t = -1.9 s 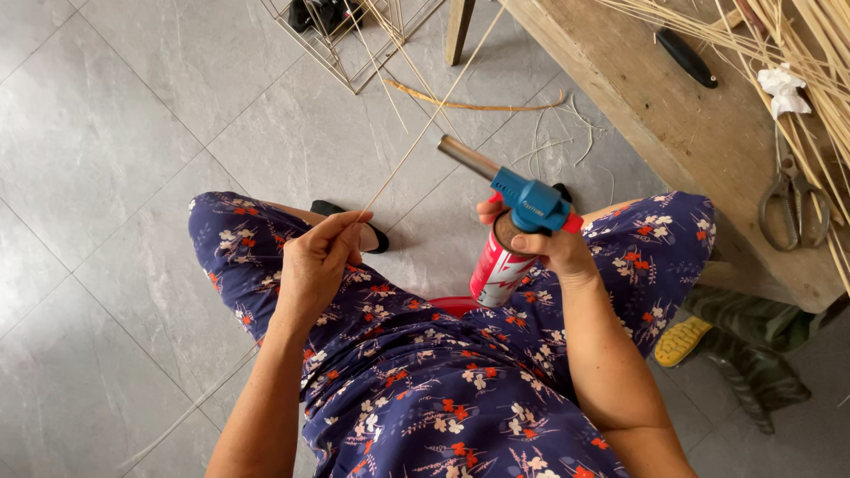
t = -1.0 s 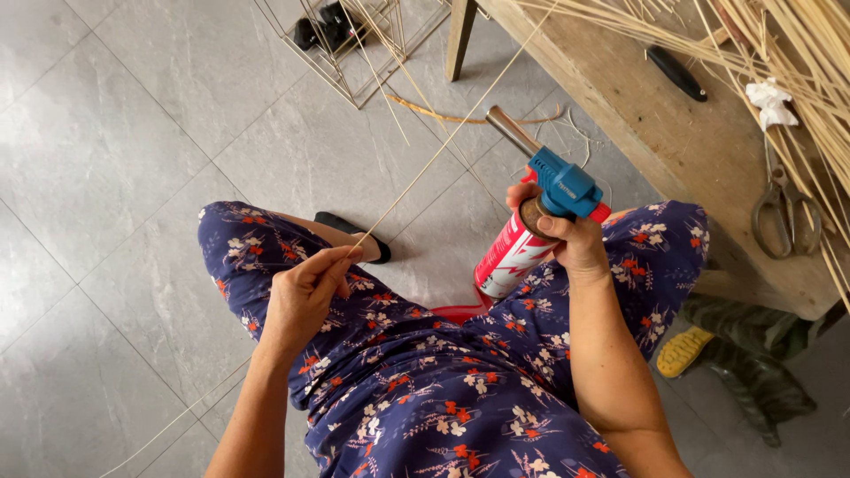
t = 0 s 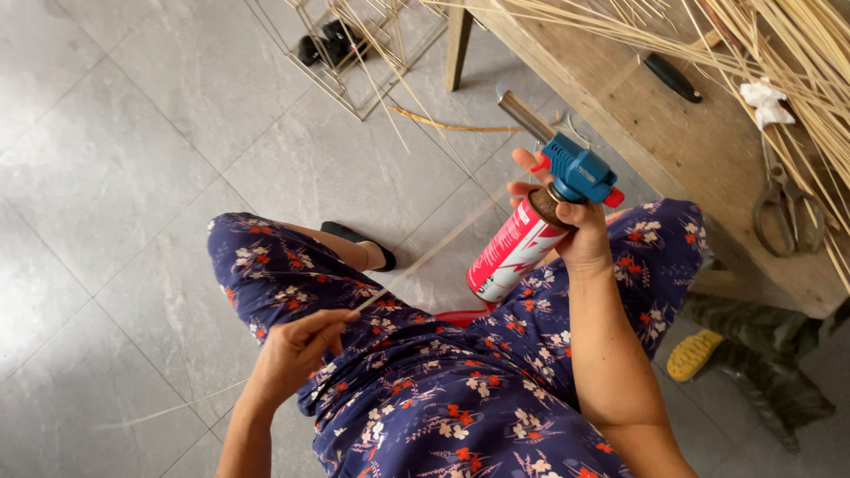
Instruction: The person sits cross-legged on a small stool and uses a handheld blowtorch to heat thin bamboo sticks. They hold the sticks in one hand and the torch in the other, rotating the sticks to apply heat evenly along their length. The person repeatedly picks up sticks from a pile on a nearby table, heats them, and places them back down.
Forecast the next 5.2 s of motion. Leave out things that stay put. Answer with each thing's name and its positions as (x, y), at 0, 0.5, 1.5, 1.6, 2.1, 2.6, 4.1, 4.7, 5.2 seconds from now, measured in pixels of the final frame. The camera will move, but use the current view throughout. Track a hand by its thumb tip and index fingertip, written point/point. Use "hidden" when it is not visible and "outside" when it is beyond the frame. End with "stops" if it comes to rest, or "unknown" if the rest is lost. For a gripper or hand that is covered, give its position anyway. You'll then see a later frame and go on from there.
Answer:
blue blowtorch with red and white gas canister: (549, 207) (523, 221) (527, 225) (524, 227) (506, 243) (520, 227) (566, 202) stops
thin bamboo stick: (368, 303) (503, 345) (414, 224) (395, 214) (373, 220) (363, 228) (370, 247) (375, 242) (375, 242)
left hand: (336, 327)/(352, 315) (407, 349)/(426, 288) (401, 248)/(407, 232) (384, 239)/(391, 225) (371, 233)/(378, 215) (360, 248)/(364, 230) (330, 309)/(338, 284) stops
right hand: (560, 210)/(542, 157) (524, 229)/(512, 178) (525, 234)/(512, 188) (523, 236)/(508, 191) (504, 259)/(484, 224) (519, 238)/(503, 200) (567, 208)/(564, 159) (555, 206)/(540, 176) (561, 202)/(559, 155)

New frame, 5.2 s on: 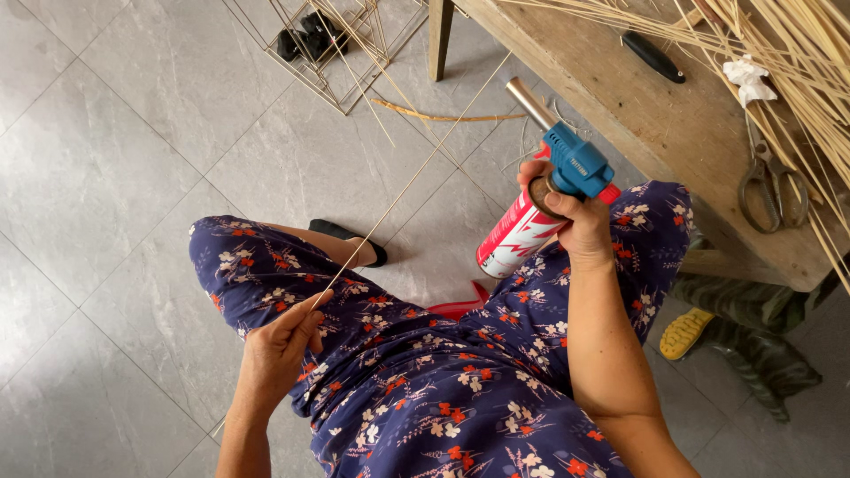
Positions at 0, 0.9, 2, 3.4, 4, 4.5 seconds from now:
blue blowtorch with red and white gas canister: (551, 195) (554, 191) (516, 216) stops
thin bamboo stick: (363, 243) (362, 248) (345, 249) (349, 257) (353, 259) (355, 262)
left hand: (318, 315)/(325, 290) (316, 317)/(323, 293) (335, 272)/(342, 260) (344, 279)/(352, 268) (341, 290)/(348, 279) (347, 285)/(354, 273)
right hand: (550, 197)/(546, 148) (554, 190)/(554, 142) (517, 226)/(499, 169) (507, 219)/(497, 175) (508, 219)/(500, 180) (514, 221)/(497, 170)

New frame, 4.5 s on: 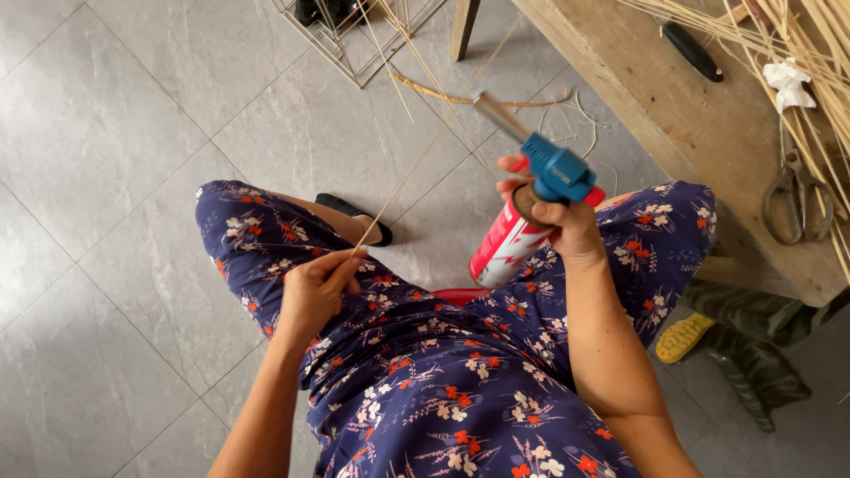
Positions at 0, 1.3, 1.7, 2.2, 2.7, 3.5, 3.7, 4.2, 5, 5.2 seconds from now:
blue blowtorch with red and white gas canister: (535, 202) (503, 225) (500, 217) (504, 219) (536, 193) (483, 223) (508, 203) (490, 218) (509, 213) (508, 217)
thin bamboo stick: (364, 239) (388, 179) (384, 181) (418, 173) (474, 183) (370, 180) (368, 182) (366, 185) hidden hidden
left hand: (354, 262)/(361, 250) (374, 199)/(382, 193) (379, 192)/(386, 188) (398, 196)/(403, 184) (357, 256)/(366, 243) (360, 198)/(367, 189) (359, 201)/(365, 192) (356, 204)/(364, 194) (117, 234)/(114, 218) (7, 269)/outside
right hand: (536, 209)/(521, 156) (502, 241)/(482, 196) (495, 227)/(479, 182) (504, 231)/(480, 172) (531, 200)/(528, 133) (484, 236)/(465, 192) (499, 206)/(494, 166) (485, 226)/(472, 192) (504, 214)/(500, 174) (500, 221)/(496, 182)

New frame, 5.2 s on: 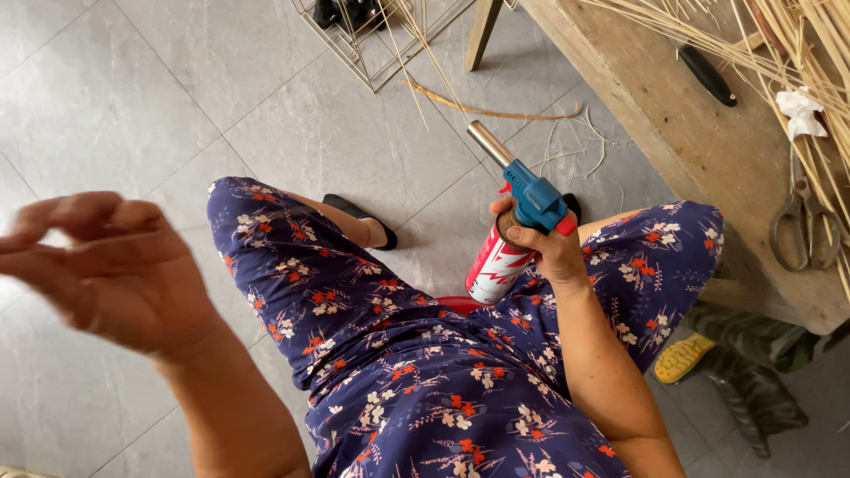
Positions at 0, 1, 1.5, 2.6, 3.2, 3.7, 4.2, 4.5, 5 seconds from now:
blue blowtorch with red and white gas canister: (519, 227) (531, 222) (538, 222) (556, 210) (577, 195) (518, 229) (566, 190) (529, 223) (534, 216)
thin bamboo stick: hidden (397, 241) (381, 234) (377, 209) (373, 220) (358, 218) (366, 221) (354, 218) (356, 220)
left hand: (30, 258)/(19, 244) (434, 258)/(447, 247) (400, 223)/(408, 215) (345, 241)/(355, 230) (334, 259)/(346, 251) (330, 250)/(340, 240) (333, 256)/(345, 247) (326, 251)/(337, 241) (327, 251)/(339, 243)
right hand: (511, 231)/(508, 192) (532, 236)/(518, 172) (539, 233)/(523, 169) (557, 212)/(552, 160) (580, 195)/(582, 144) (515, 242)/(499, 204) (565, 186)/(571, 145) (530, 232)/(518, 191) (529, 223)/(524, 179)

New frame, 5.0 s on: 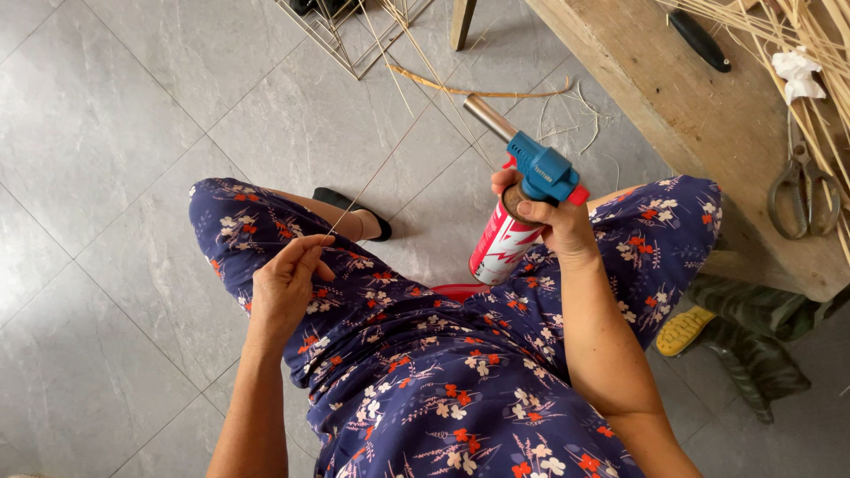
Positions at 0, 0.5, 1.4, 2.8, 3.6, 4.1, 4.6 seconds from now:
blue blowtorch with red and white gas canister: (526, 202) (562, 172) (537, 192) (492, 230) (557, 202) (678, 173) (660, 150)
thin bamboo stick: (345, 214) (358, 219) (358, 220) (361, 200) (374, 272) (234, 247) (220, 175)
left hand: (317, 246)/(329, 238) (324, 254)/(338, 246) (324, 254)/(339, 247) (351, 214)/(364, 209) (414, 252)/(423, 241) (190, 290)/(205, 276) (121, 7)/outside
right hand: (521, 209)/(515, 164) (561, 172)/(564, 123) (534, 193)/(529, 148) (487, 246)/(466, 213) (556, 206)/(543, 148) (688, 173)/(690, 124) (671, 147)/(672, 93)

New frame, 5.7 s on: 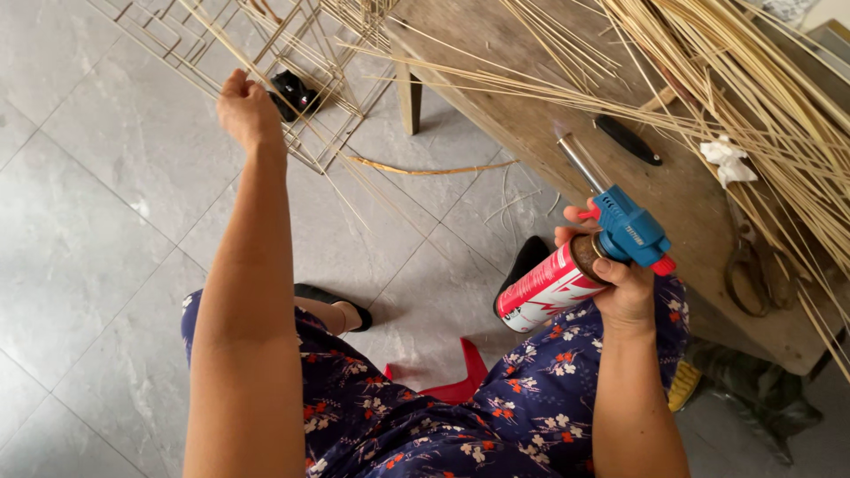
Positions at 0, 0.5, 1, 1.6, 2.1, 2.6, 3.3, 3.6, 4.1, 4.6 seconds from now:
blue blowtorch with red and white gas canister: (594, 256) (576, 258) (582, 256) (592, 259) (594, 264) (598, 267) (573, 325) (538, 329) (530, 321) (538, 331)
thin bamboo stick: (256, 73) (303, 125) stops
thin bamboo stick: hidden hidden (629, 111) (613, 12) hidden hidden hidden (500, 201) (508, 257) (361, 301)
left hand: (249, 85)/(237, 71) (390, 39)/(392, 36) (500, 64)/(501, 64) outside unknown
right hand: (600, 266)/(594, 206) (575, 268)/(574, 219) (578, 266)/(577, 213) (588, 268)/(593, 213) (594, 268)/(596, 219) (596, 270)/(593, 216) (590, 343)/(547, 262) (553, 350)/(499, 275) (539, 344)/(502, 259) (542, 351)/(526, 267)

